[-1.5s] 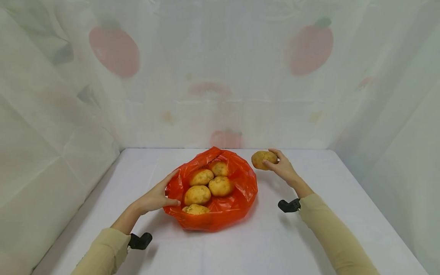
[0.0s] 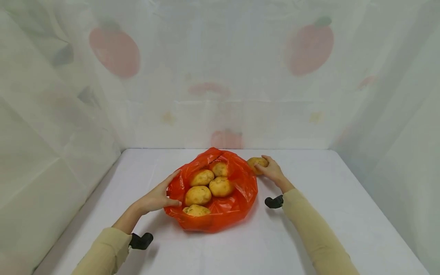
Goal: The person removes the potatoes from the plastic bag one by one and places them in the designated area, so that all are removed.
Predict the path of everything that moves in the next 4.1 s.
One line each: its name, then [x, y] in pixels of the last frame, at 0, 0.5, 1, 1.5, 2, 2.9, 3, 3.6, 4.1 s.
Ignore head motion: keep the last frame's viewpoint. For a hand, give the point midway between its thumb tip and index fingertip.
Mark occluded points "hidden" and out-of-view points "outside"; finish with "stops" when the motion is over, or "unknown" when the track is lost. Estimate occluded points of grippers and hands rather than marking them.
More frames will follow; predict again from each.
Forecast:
right hand: [255, 161] [257, 159] [257, 158] [258, 159] [259, 159] [258, 159] [257, 159] [248, 159] [234, 166]

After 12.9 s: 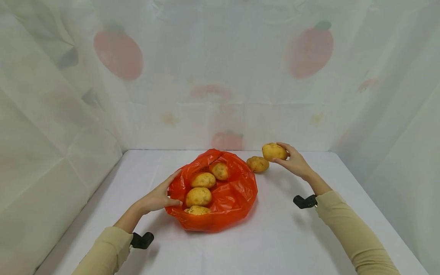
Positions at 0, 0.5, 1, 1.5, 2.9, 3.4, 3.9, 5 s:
yellow potato: [274, 152] [280, 155] [283, 158] [282, 163] stops
right hand: [271, 152] [277, 154] [280, 157] [280, 162] [279, 163] [279, 163] [279, 163] [279, 157]

